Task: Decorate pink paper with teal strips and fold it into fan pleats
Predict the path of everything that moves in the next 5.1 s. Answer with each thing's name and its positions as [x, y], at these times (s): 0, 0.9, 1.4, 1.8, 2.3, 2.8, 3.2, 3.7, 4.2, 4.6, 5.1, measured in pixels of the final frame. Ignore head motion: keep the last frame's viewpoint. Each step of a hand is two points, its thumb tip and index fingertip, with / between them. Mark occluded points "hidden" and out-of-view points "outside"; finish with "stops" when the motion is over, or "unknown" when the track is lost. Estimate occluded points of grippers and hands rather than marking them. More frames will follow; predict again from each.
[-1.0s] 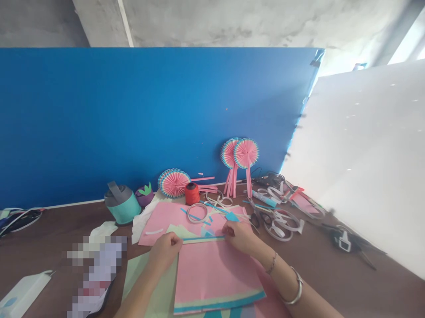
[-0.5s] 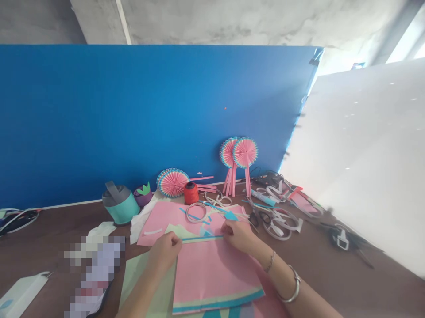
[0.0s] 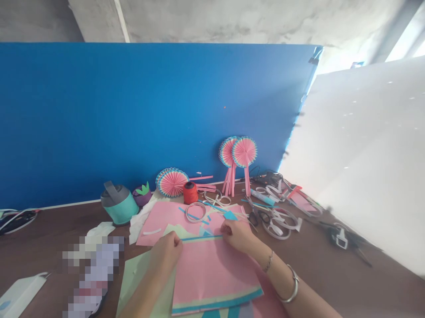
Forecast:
pink paper sheet with striped edges: [213, 274] [212, 274] [218, 273] [220, 273] [218, 273] [212, 275] [210, 281] stops
narrow teal paper strip: [201, 238] [201, 238] [197, 238] [203, 237] [205, 238] [209, 239] [192, 247] [187, 249] stops
left hand: [176, 242]/[178, 248] [173, 244]/[177, 243] [214, 264]/[212, 241] [213, 265]/[201, 239] [211, 264]/[198, 239] [202, 266]/[213, 242] [204, 267]/[211, 260] [205, 264]/[214, 248] stops
right hand: [229, 237]/[222, 233] [230, 237]/[224, 233] [230, 236]/[224, 233] [223, 239]/[214, 235] [229, 244]/[225, 246] [231, 221]/[227, 223] [226, 232]/[220, 236] [225, 239]/[220, 244] stops

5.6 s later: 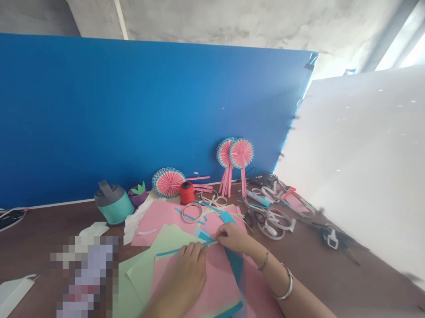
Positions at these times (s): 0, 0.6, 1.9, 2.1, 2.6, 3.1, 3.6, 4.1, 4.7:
pink paper sheet with striped edges: [207, 283] [207, 282] [208, 283] [208, 283] [208, 283] [207, 283] [208, 283] [206, 280] [198, 279]
narrow teal paper strip: [181, 250] [180, 250] [180, 251] [180, 251] [180, 251] [180, 251] [180, 251] [177, 251] [168, 253]
left hand: [200, 263]/[209, 250] [200, 263]/[209, 250] [200, 266]/[212, 245] [201, 265]/[211, 245] [201, 265]/[211, 245] [201, 265]/[210, 245] [201, 266]/[210, 246] [202, 258]/[209, 243] [199, 245]/[203, 243]
right hand: [221, 240]/[215, 244] [222, 240]/[215, 243] [223, 240]/[218, 239] [224, 241]/[220, 239] [227, 241]/[222, 239] [227, 239]/[222, 239] [213, 236]/[222, 214] [220, 229]/[217, 227] [215, 238]/[215, 239]

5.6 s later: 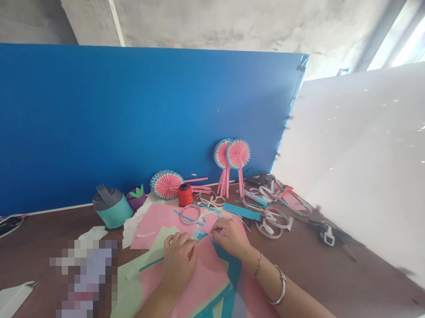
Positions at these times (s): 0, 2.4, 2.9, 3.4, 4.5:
pink paper sheet with striped edges: [197, 280] hidden [171, 242] [179, 245] [191, 234]
narrow teal paper strip: [161, 260] hidden [153, 249] [155, 256] hidden

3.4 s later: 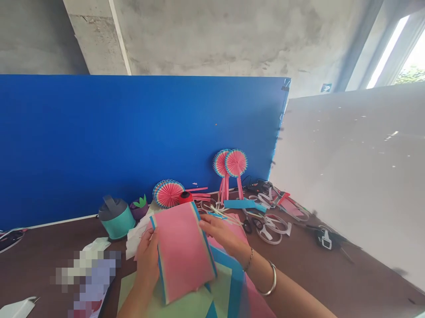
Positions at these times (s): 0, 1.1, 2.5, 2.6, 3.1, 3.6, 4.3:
pink paper sheet with striped edges: [183, 252] [193, 243] stops
left hand: [162, 227]/[163, 228] [169, 277]/[183, 266] [182, 273]/[181, 281] [181, 272]/[181, 280] [178, 272]/[180, 279] [178, 278]/[200, 259] [174, 278]/[189, 284]
right hand: [200, 221]/[194, 226] [223, 253]/[216, 256] [219, 257]/[220, 261] [218, 254]/[220, 260] [222, 255]/[225, 259] [222, 257]/[211, 254] [230, 261]/[215, 268]

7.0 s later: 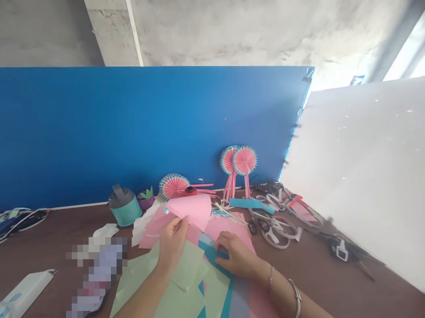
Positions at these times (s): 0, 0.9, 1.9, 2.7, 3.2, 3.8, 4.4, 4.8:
pink paper sheet with striped edges: [191, 210] [195, 224] [197, 230] stops
left hand: [190, 219]/[188, 233] [191, 250]/[200, 240] [187, 258]/[190, 266] [183, 257]/[186, 264] [182, 254]/[179, 263] [182, 254]/[177, 263] [179, 256]/[200, 251] [185, 257]/[200, 256]
right hand: [220, 260]/[219, 254] [215, 248]/[214, 246] [218, 249]/[220, 256] [220, 247]/[220, 254] [222, 245]/[225, 251] [222, 246]/[224, 251] [223, 245]/[225, 250] [222, 246]/[213, 244]

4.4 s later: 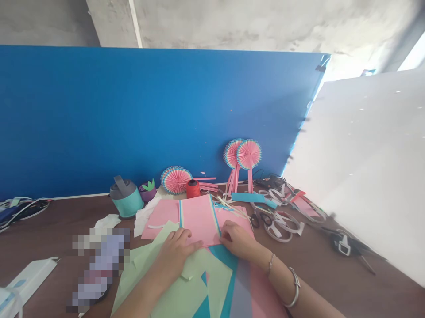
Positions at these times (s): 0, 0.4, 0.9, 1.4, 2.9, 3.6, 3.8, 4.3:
left hand: [181, 247]/[202, 243] [187, 249]/[203, 247] [184, 248]/[193, 251] [177, 255]/[187, 261] [188, 260]/[198, 248] [185, 263]/[198, 248] [187, 264]/[200, 246] [181, 262]/[190, 252]
right hand: [225, 238]/[227, 243] [224, 239]/[215, 236] [221, 246]/[214, 249] [229, 245]/[217, 237] [223, 250]/[220, 251] [223, 256]/[214, 249] [217, 256]/[212, 251] [219, 251]/[217, 253]

